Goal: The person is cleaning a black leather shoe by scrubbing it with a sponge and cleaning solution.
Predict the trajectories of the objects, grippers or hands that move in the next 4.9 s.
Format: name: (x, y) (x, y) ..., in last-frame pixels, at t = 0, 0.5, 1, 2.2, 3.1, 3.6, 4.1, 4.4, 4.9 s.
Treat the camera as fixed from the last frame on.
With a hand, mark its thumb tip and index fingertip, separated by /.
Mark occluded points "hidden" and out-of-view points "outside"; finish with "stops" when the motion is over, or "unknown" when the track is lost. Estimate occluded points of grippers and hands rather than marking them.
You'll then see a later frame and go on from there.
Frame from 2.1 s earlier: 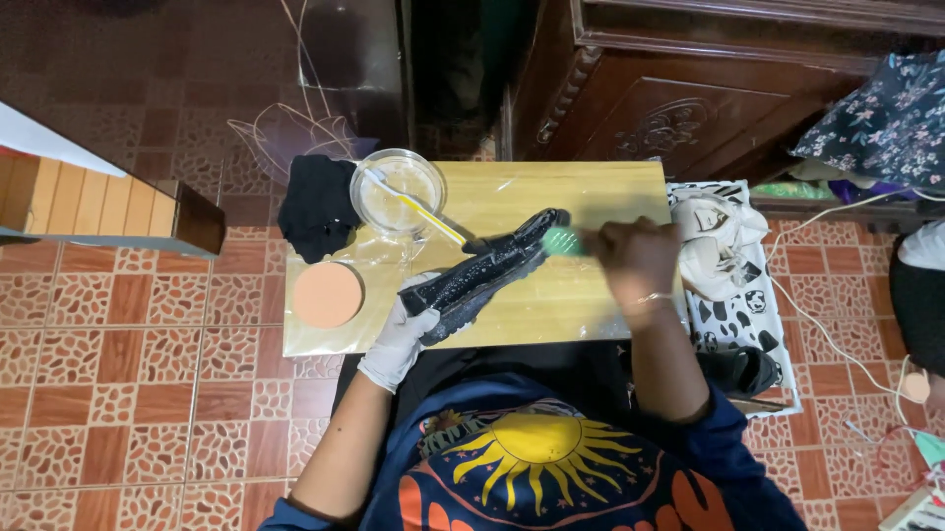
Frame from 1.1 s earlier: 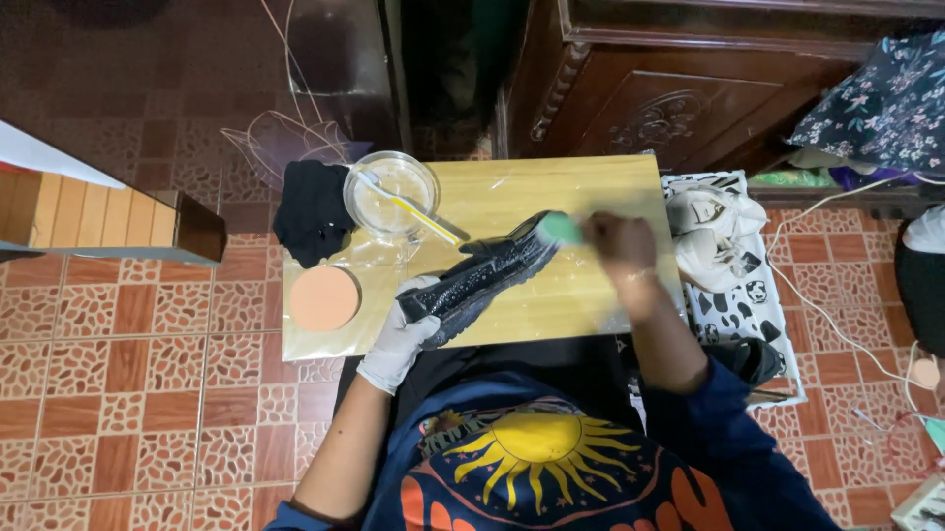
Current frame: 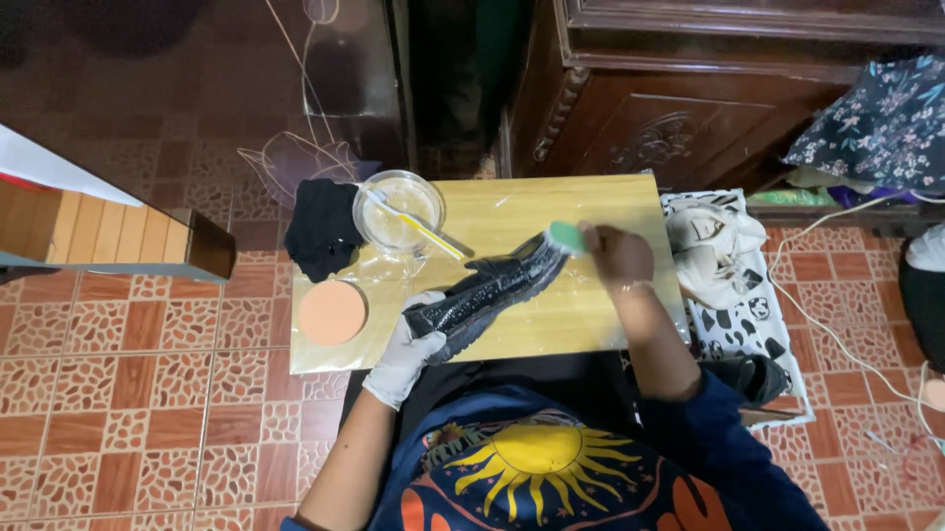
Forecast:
black leather shoe: (487, 294) (487, 293) (487, 292) (481, 294) (498, 265) (512, 278) (509, 273) (500, 285) (503, 277)
green scrub brush: (576, 239) (577, 242) (581, 235) (524, 282) (535, 273) (581, 276) (587, 242) (472, 198) (408, 198)
left hand: (448, 330)/(432, 298) (448, 332)/(432, 297) (439, 333)/(426, 296) (445, 328)/(428, 297) (494, 318)/(490, 298) (503, 337)/(479, 258) (492, 334)/(477, 267) (487, 345)/(467, 275) (487, 348)/(465, 273)
right hand: (582, 227)/(586, 245) (584, 230)/(589, 247) (591, 223)/(591, 245) (528, 274)/(545, 281) (542, 259)/(545, 264) (594, 271)/(586, 289) (598, 248)/(594, 255) (490, 215)/(482, 190) (431, 214)/(418, 205)

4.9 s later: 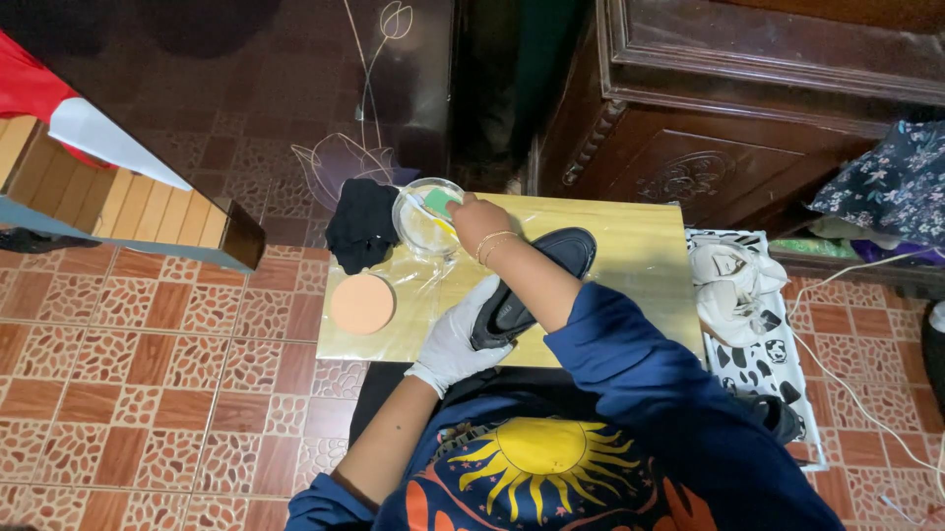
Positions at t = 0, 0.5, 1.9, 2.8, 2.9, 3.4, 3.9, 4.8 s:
green scrub brush: (446, 205) (538, 203) (574, 258) (618, 241) (604, 250) (610, 242) (609, 253) (608, 253)
left hand: (511, 353)/(497, 279) (507, 350)/(493, 279) (510, 357)/(513, 299) (511, 356)/(514, 300) (511, 359)/(515, 303) (510, 357)/(511, 300) stops
right hand: (466, 223)/(453, 213) (548, 224)/(548, 199) (572, 249)/(593, 260) (630, 243)/(636, 258) (608, 241)/(620, 262) (609, 249)/(622, 264) (615, 245)/(617, 268) (615, 246)/(614, 268)

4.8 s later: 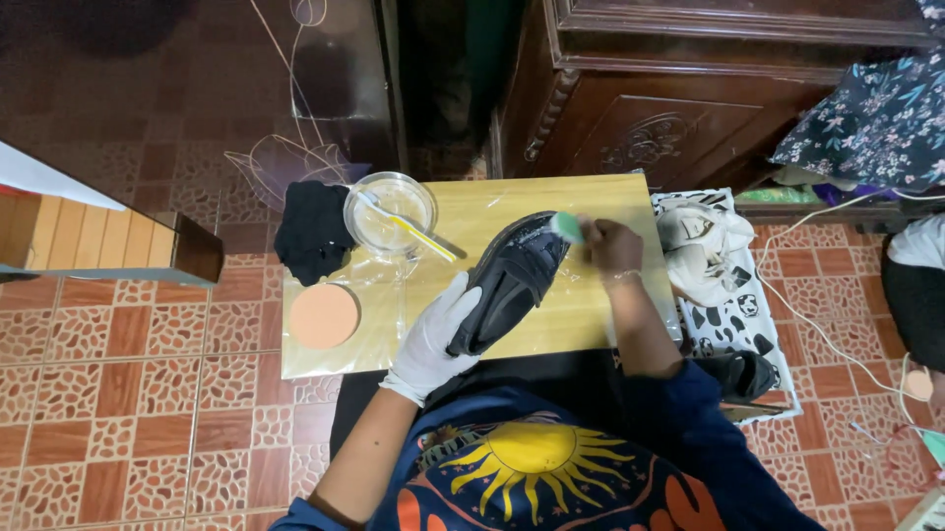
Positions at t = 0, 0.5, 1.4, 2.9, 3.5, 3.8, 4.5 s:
green scrub brush: (576, 229) (563, 241) (573, 243) (576, 248) (579, 240) (580, 243) (562, 261)
right hand: (581, 221)/(583, 243) (567, 227)/(576, 252) (581, 229)/(585, 252) (583, 235)/(589, 254) (580, 229)/(598, 243) (582, 233)/(596, 245) (559, 246)/(582, 262)

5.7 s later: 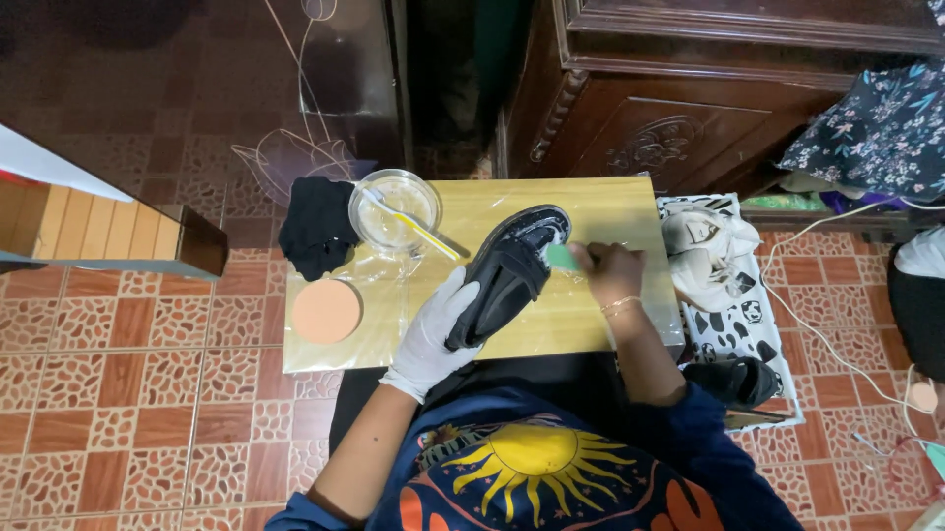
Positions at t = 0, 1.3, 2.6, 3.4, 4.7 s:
black leather shoe: (509, 277) (510, 277) (518, 283) (522, 290) (520, 296)
green scrub brush: (571, 258) (575, 233) (573, 221) (564, 240) (551, 232)
left hand: (480, 338)/(474, 285) (481, 341)/(477, 287) (486, 343)/(493, 302) (483, 341)/(507, 316) (481, 332)/(508, 320)
right hand: (570, 246)/(585, 266) (579, 228)/(592, 240) (583, 217)/(599, 229) (572, 223)/(581, 238) (552, 214)/(576, 235)

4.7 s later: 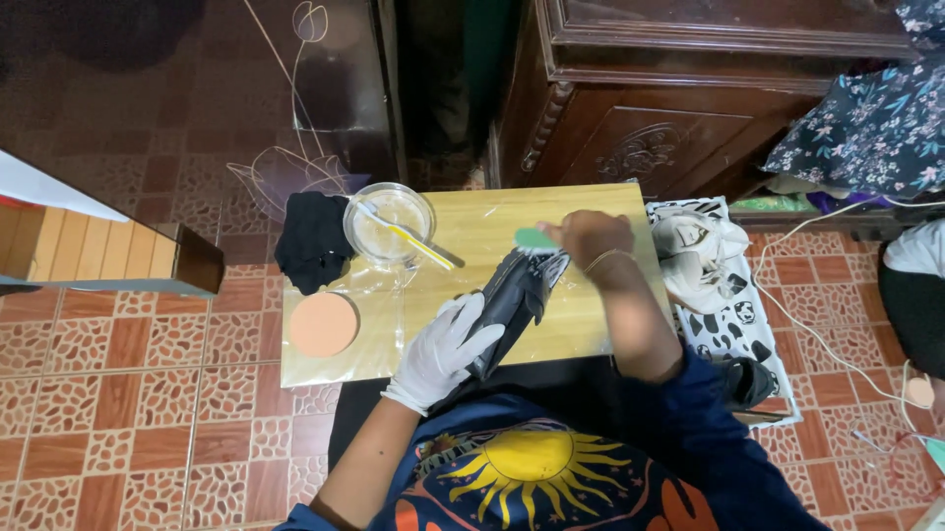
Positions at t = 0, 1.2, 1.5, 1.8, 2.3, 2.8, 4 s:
green scrub brush: (543, 239) (564, 229) (548, 237) (543, 232) (553, 250) (552, 245) (539, 236)
right hand: (543, 221)/(568, 241) (561, 208)/(589, 227) (545, 218)/(571, 238) (539, 220)/(564, 234) (551, 238)/(578, 248) (548, 234)/(575, 251) (540, 224)/(571, 232)

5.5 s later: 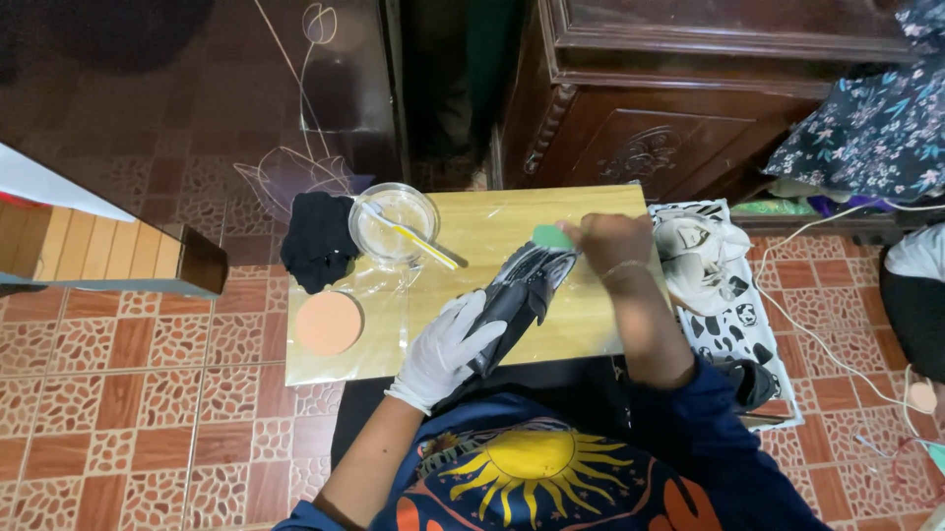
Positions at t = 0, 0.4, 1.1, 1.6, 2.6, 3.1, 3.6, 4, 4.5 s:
green scrub brush: (561, 237) (560, 246) (548, 260) (544, 269) (525, 273) (530, 273) (546, 249) (541, 248) (523, 266)
left hand: (482, 341)/(505, 324) (480, 343)/(503, 321) (478, 342)/(491, 311) (480, 345)/(489, 308) (480, 344)/(481, 301) stops
right hand: (564, 227)/(588, 239) (553, 239)/(579, 251) (546, 250)/(572, 259) (541, 257)/(565, 266) (521, 265)/(540, 269) (527, 263)/(548, 270) (545, 238)/(563, 253) (539, 239)/(559, 251) (521, 256)/(542, 263)

